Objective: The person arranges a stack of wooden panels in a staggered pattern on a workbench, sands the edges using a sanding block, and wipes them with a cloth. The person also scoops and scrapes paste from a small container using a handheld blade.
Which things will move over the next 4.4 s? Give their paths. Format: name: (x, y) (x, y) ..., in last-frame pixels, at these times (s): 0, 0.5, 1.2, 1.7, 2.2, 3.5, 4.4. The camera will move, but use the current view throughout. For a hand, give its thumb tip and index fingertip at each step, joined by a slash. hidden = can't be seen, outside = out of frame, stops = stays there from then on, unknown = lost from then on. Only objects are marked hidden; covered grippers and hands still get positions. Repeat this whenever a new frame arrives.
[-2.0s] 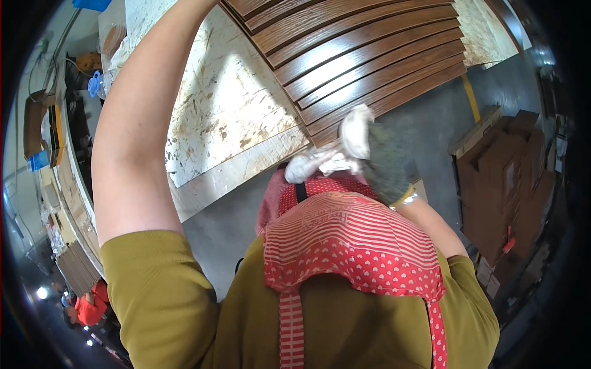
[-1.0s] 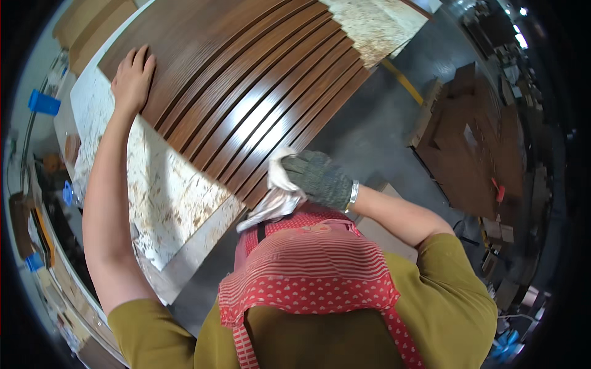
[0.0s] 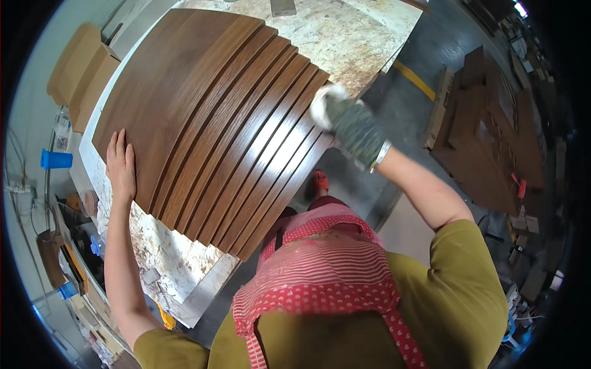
stack of brown wooden panels: (212, 125) (212, 125) (212, 125) (212, 125) (212, 125) (216, 120) (225, 134)
stained white cloth: (326, 104) (348, 112) (351, 140) (347, 132) (358, 136) (316, 25) (316, 25)
right hand: (344, 119)/(339, 95) (353, 119)/(347, 100) (359, 114)/(357, 94) (354, 121)/(353, 100) (372, 111)/(369, 95) (248, 20)/(235, 16) (284, 45)/(279, 58)

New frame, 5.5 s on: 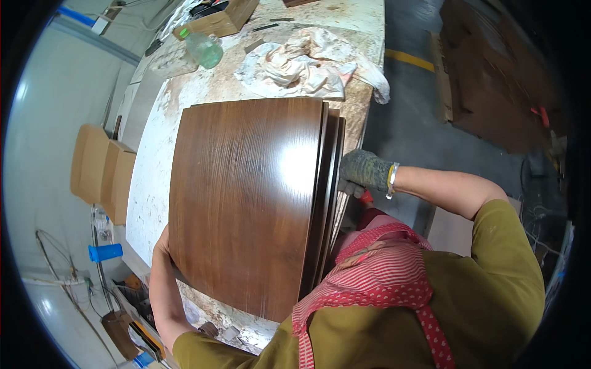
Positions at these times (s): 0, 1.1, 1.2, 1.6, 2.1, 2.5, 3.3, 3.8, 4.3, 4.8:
stack of brown wooden panels: (251, 198) (258, 147) (256, 147) (246, 155) (248, 156) (248, 166) (248, 168) (241, 208) (241, 202) (243, 207)
stained white cloth: (309, 66) (309, 66) (309, 66) (309, 66) (309, 66) (309, 66) (309, 66) (309, 66) (309, 66) (309, 45)
left hand: (186, 216)/(193, 214) (182, 229)/(193, 214) (179, 226)/(189, 211) (176, 197)/(191, 178) (163, 193)/(181, 173) unknown
right hand: (337, 174)/(336, 183) (247, 78)/(253, 90) (247, 77)/(251, 91) (241, 69)/(240, 88) (216, 67)/(214, 82) (247, 87)/(237, 94) (268, 105)/(258, 107) (260, 143)/(243, 138) (275, 151)/(253, 134) (272, 90)/(249, 82)

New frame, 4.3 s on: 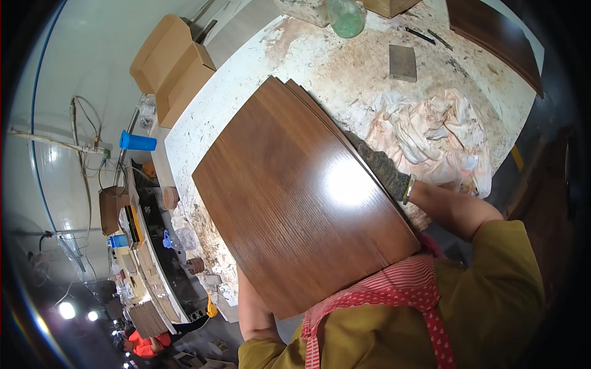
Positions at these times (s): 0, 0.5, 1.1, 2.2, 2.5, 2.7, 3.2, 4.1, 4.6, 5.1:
stained white cloth: (427, 138) (458, 112) (452, 118) stops
gray-brown sanding block: (211, 280) (211, 280) hidden (205, 270) (200, 291) (212, 294) (223, 247) (319, 53) (327, 95) (341, 122)
right hand: (357, 171)/(349, 143) (397, 126)/(381, 102) (370, 174)/(366, 145) (239, 294)/(232, 281) (212, 291)/(221, 290) (214, 292)/(219, 302) (256, 288)/(246, 239) (315, 59)/(315, 42) (327, 99)/(316, 82) (354, 134)/(339, 112)

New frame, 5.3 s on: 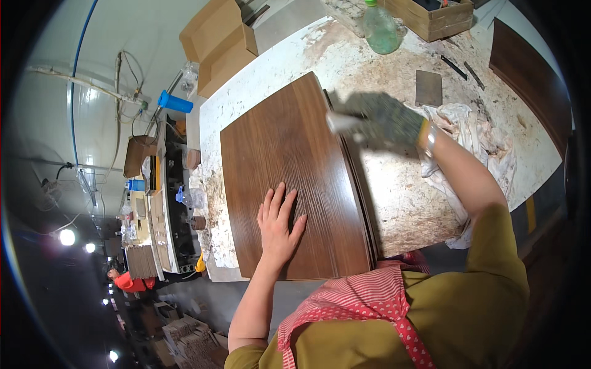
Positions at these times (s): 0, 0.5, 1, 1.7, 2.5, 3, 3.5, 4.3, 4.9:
gray-brown sanding block: (342, 122) (359, 127) (338, 154) (318, 73) (349, 135) (365, 221) (364, 218) (209, 213) (211, 235)
left hand: (304, 217)/(292, 192) (304, 218)/(292, 193) (304, 217)/(292, 192) (304, 219)/(292, 194) (302, 216)/(291, 192) (302, 214)/(291, 189) (302, 211)/(291, 186) (263, 258)/(262, 251) (237, 266)/(238, 263)
right hand: (344, 138)/(335, 119) (362, 120)/(343, 130) (352, 162)/(335, 144) (330, 82)/(311, 70) (355, 139)/(340, 117) (370, 225)/(354, 200) (372, 228)/(362, 205) (210, 219)/(214, 202) (208, 241)/(204, 227)

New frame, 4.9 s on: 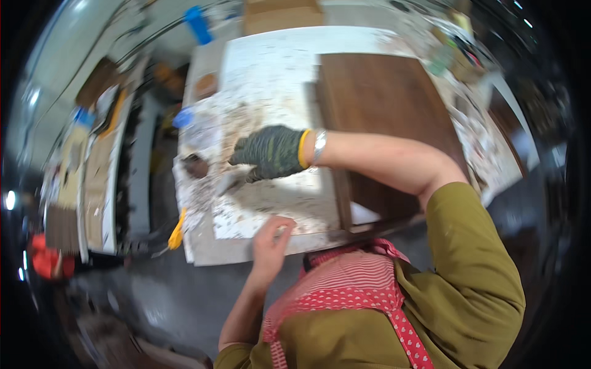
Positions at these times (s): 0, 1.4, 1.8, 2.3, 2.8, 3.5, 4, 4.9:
stack of brown wooden panels: (388, 125) (387, 140) (385, 130) (386, 133) (385, 140) (385, 145) (382, 143) (382, 152)
left hand: (292, 227)/(293, 222) (337, 212)/(317, 197) (348, 222)/(324, 197) (346, 221)/(322, 196) (347, 218)/(323, 194) (348, 224)/(327, 200) (345, 218)/(328, 198) (344, 214)/(318, 197)
right hand: (255, 180)/(243, 161) (449, 188)/(453, 175) (443, 200)/(452, 178) (445, 202)/(451, 182) (446, 197)/(449, 185) (442, 200)/(447, 184) (441, 196)/(444, 182) (436, 198)/(440, 184)

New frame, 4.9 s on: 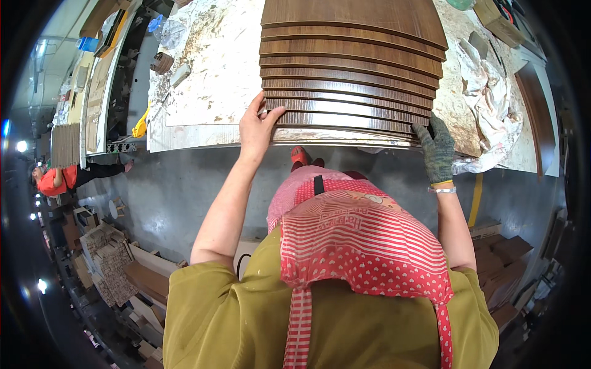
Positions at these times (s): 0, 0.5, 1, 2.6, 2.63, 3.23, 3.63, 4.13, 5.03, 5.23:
stack of brown wooden panels: (351, 55) (349, 51) (353, 20) (350, 29) stops
gray-brown sanding block: (180, 75) (180, 75) (180, 75) (180, 75) (180, 75) (180, 75) (180, 76) (179, 77) (152, 59) (149, 57)
small metal blade: (157, 60) (157, 60) (157, 60) (157, 60) (157, 60) (157, 60) (157, 60) (172, 59) (169, 49) (168, 49)
left hand: (285, 112)/(262, 90) (283, 117)/(260, 93) (282, 117)/(264, 95) (168, 114)/(171, 111) (165, 116)/(168, 114) (228, 101)/(231, 98) (174, 69)/(174, 64) (152, 59)/(152, 59) (150, 46)/(152, 48) (151, 49)/(153, 52)
right hand: (414, 129)/(425, 116) (409, 129)/(426, 112) (406, 127)/(423, 109) (452, 42)/(457, 26) (438, 36)/(443, 19) (317, 97)/(323, 90) (222, 108)/(225, 90) (187, 82)/(188, 72) (166, 52)/(157, 51) (163, 53)/(153, 52)

